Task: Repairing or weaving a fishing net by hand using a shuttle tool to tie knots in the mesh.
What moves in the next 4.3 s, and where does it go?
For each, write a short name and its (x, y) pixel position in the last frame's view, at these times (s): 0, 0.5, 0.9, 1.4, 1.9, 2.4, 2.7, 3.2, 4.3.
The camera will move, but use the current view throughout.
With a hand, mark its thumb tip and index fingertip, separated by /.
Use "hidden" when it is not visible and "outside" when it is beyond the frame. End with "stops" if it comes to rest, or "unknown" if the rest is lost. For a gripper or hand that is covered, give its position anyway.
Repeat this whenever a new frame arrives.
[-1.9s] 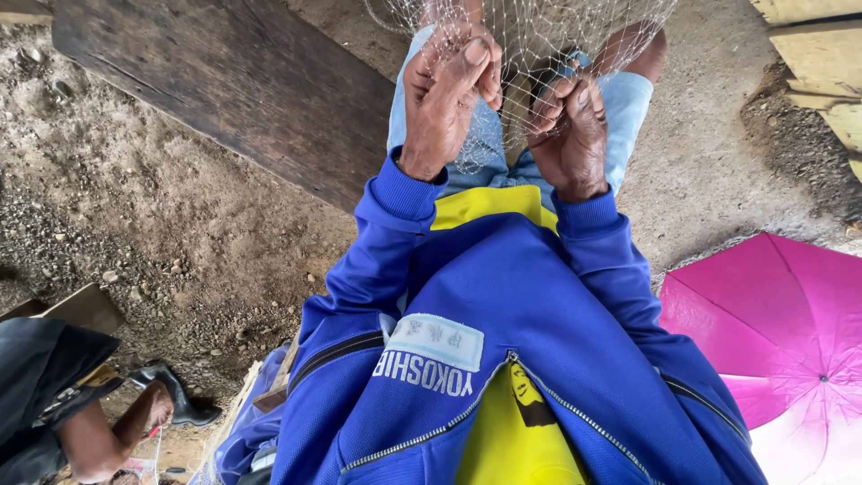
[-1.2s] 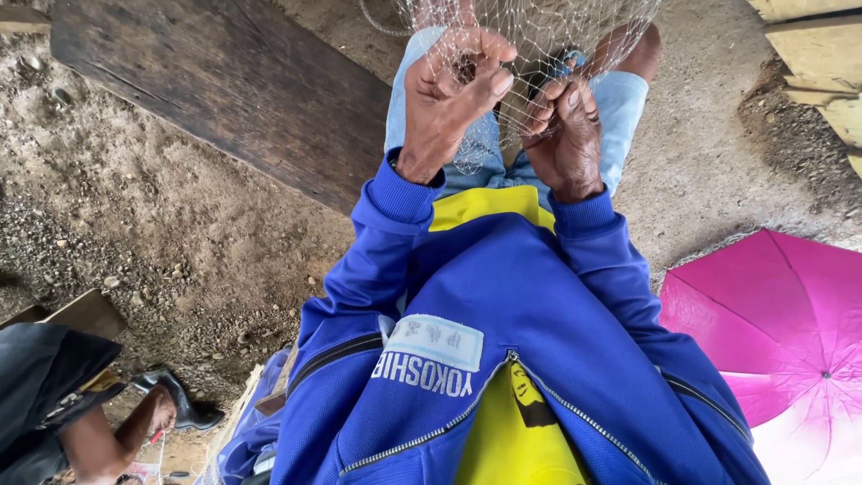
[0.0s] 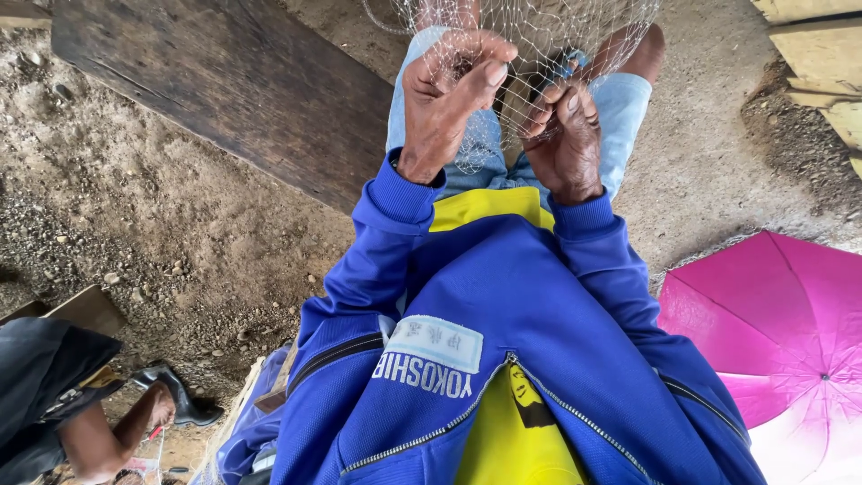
clear nylon fishing net: (539, 47) (537, 49) (540, 48) (542, 39) (528, 37) (524, 31) (526, 28) (500, 26) (325, 24)
left hand: (500, 68)/(509, 58) (502, 70)/(490, 82) (517, 70)/(519, 50) (522, 67)/(526, 48) (502, 67)/(502, 48) (489, 62)/(495, 47) (484, 73)/(503, 55) (461, 77)/(481, 75) (362, 98)/(377, 95)
right hand: (567, 98)/(553, 96) (566, 99)/(555, 97) (563, 100)/(552, 98) (551, 105)/(537, 107) (552, 106)/(535, 106) (546, 109)/(540, 109) (539, 112)/(534, 114) (525, 112)/(511, 120) unknown

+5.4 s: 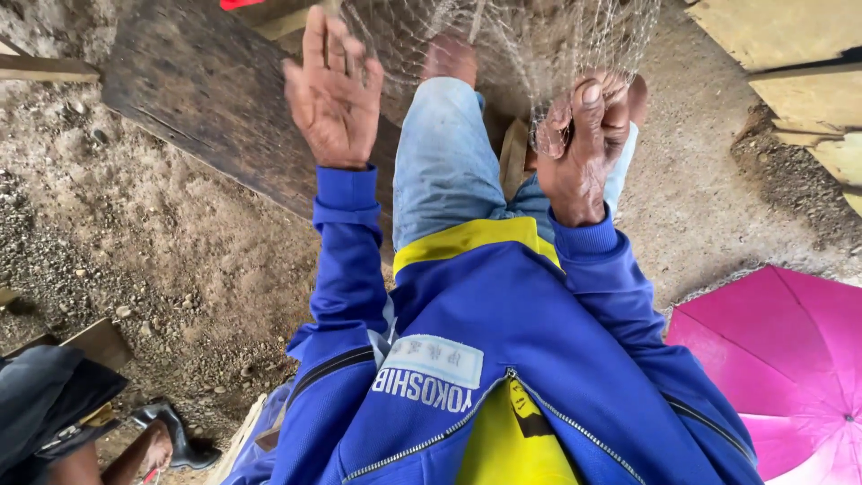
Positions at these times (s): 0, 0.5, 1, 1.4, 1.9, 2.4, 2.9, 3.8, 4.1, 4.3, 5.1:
clear nylon fishing net: (552, 40) (568, 37) (509, 47) (479, 58) (459, 67) (379, 81) (415, 78) (474, 94) (478, 95) (478, 96) (477, 104)
left hand: (314, 67)/(329, 15) (502, 107)/(549, 78) (436, 123)/(480, 74) (442, 99)/(461, 90) (398, 96)/(420, 96) (379, 131)/(405, 132) (347, 113)/(370, 113) (391, 107)/(412, 110) (400, 107)/(420, 110) (402, 108)/(422, 111) (394, 110)/(416, 114)
right hand: (591, 86)/(579, 89) (574, 112)/(559, 113) (574, 113)/(560, 110) (583, 114)/(575, 108) (539, 113)/(534, 107) (496, 78)/(488, 50) (535, 60)/(521, 67) (545, 117)/(546, 115) (542, 118)/(536, 117) (545, 120)/(539, 123) (548, 129)/(544, 133)

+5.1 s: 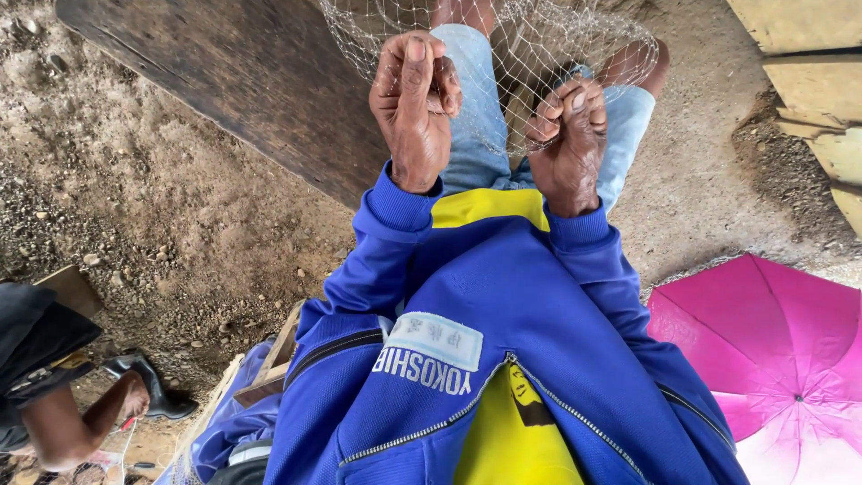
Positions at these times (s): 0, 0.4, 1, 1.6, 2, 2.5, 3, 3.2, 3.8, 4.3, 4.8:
clear nylon fishing net: (505, 57) (507, 59) (511, 53) (515, 55) (515, 59) (519, 57) (520, 54) (519, 52) (504, 38) (360, 25) (351, 4)
left hand: (415, 53)/(439, 60) (416, 60)/(439, 69) (424, 68)/(447, 63) (422, 65)/(446, 56) (426, 65)/(451, 70) (422, 61)/(446, 74) (425, 60)/(449, 74) (428, 55)/(451, 71) (444, 49)/(465, 41) (375, 58)/(398, 61) (371, 65)/(395, 79)
right hand: (575, 95)/(569, 99) (577, 99)/(573, 97) (594, 97)/(592, 89) (591, 93)/(633, 80) (591, 94)/(583, 90) (585, 93)/(578, 90) (578, 98)/(577, 94) (576, 97)/(575, 95) (545, 104)/(535, 102) (537, 140)/(514, 118) (475, 52)/(452, 20)

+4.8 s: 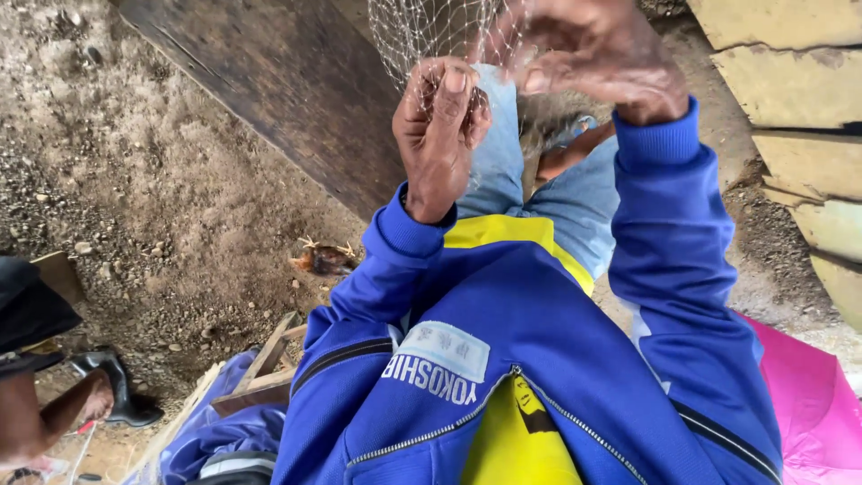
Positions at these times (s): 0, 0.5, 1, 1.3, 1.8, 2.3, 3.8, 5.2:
clear nylon fishing net: (438, 34) (541, 40) (558, 50) (562, 40) (519, 43) (514, 49) (498, 73) (488, 67)
thin wooden netting shuttle: hidden hidden (555, 109) (549, 113) (539, 120) (536, 120) (528, 132) hidden
left hand: (456, 84)/(470, 99) (487, 63)/(495, 50) (492, 67)/(502, 38) (495, 70)/(530, 54) (473, 53)/(494, 41) (472, 62)/(491, 62) (472, 92)/(484, 87) (506, 84)/(507, 82)
right hand: (531, 88)/(514, 58) (580, 101)/(590, 96) (589, 100)/(601, 100) (587, 103)/(597, 101) (564, 119)/(571, 111) (566, 110)/(572, 106) (543, 115)/(551, 122) (539, 125)/(547, 127)

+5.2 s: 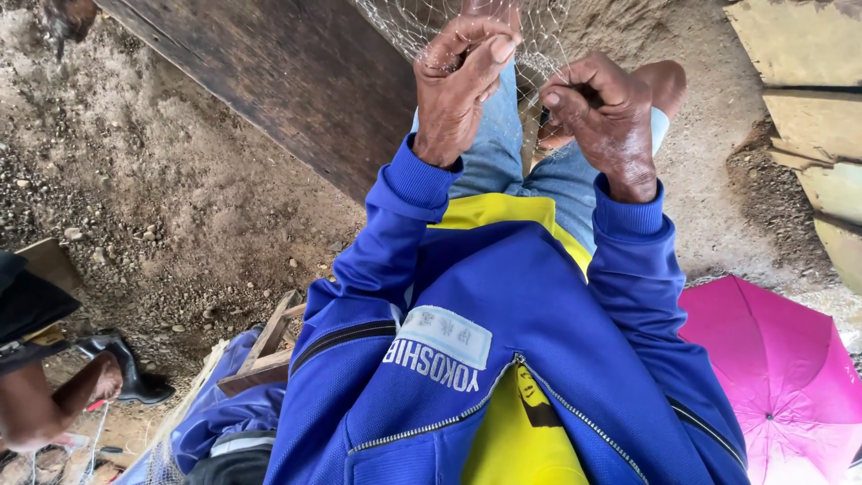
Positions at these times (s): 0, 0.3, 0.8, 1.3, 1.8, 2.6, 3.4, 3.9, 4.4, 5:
clear nylon fishing net: (485, 24) (486, 27) (480, 23) (472, 27) (466, 38) (444, 14) (418, 8) outside outside outside
thin wooden netting shuttle: hidden (534, 94) (528, 102) (522, 110) (517, 119) (522, 100) hidden hidden hidden hidden
left hand: (506, 44)/(507, 42) (504, 46)/(505, 43) (527, 53)/(529, 45) (517, 51)/(522, 50) (510, 72)/(515, 73) (495, 48)/(504, 44) (471, 46)/(486, 49) (471, 42)/(480, 42) (463, 8)/(472, 20) outside/(403, 15)
right hand: (543, 91)/(551, 92) (543, 93)/(548, 94) (539, 96)/(546, 100) (538, 96)/(549, 101) (531, 114)/(545, 120) (537, 92)/(543, 93) (563, 55)/(556, 57) unknown

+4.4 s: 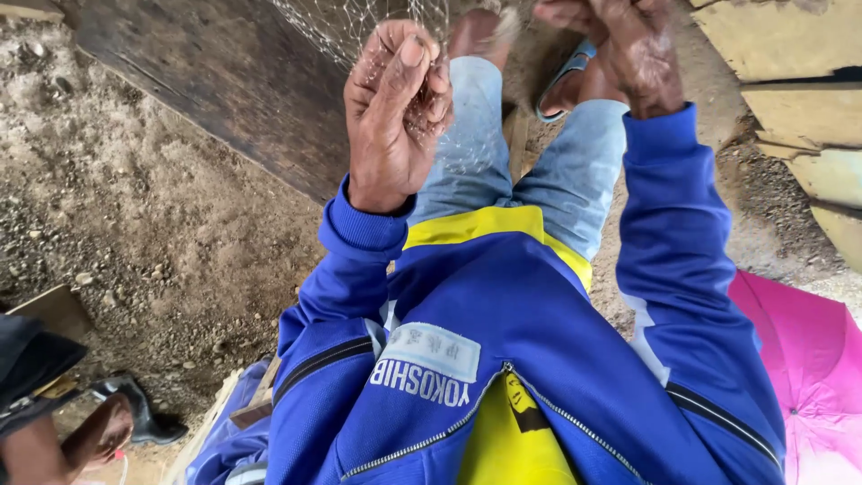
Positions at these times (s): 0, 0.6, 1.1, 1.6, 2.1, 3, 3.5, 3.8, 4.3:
clear nylon fishing net: (370, 20) (275, 48) (353, 31) (294, 77) (277, 65) (266, 44) (296, 28) (303, 33) (323, 14)
thin wooden netting shuttle: hidden hidden hidden (340, 56) hidden hidden (617, 121) (602, 88) (519, 103)
left hand: (414, 46)/(425, 54) (340, 47)/(358, 59) (408, 76)/(421, 90) (368, 142)/(385, 155) (353, 129)/(366, 136) (343, 108)/(365, 96) (361, 78)/(379, 71) (376, 82)/(394, 74) (390, 73)/(411, 62)

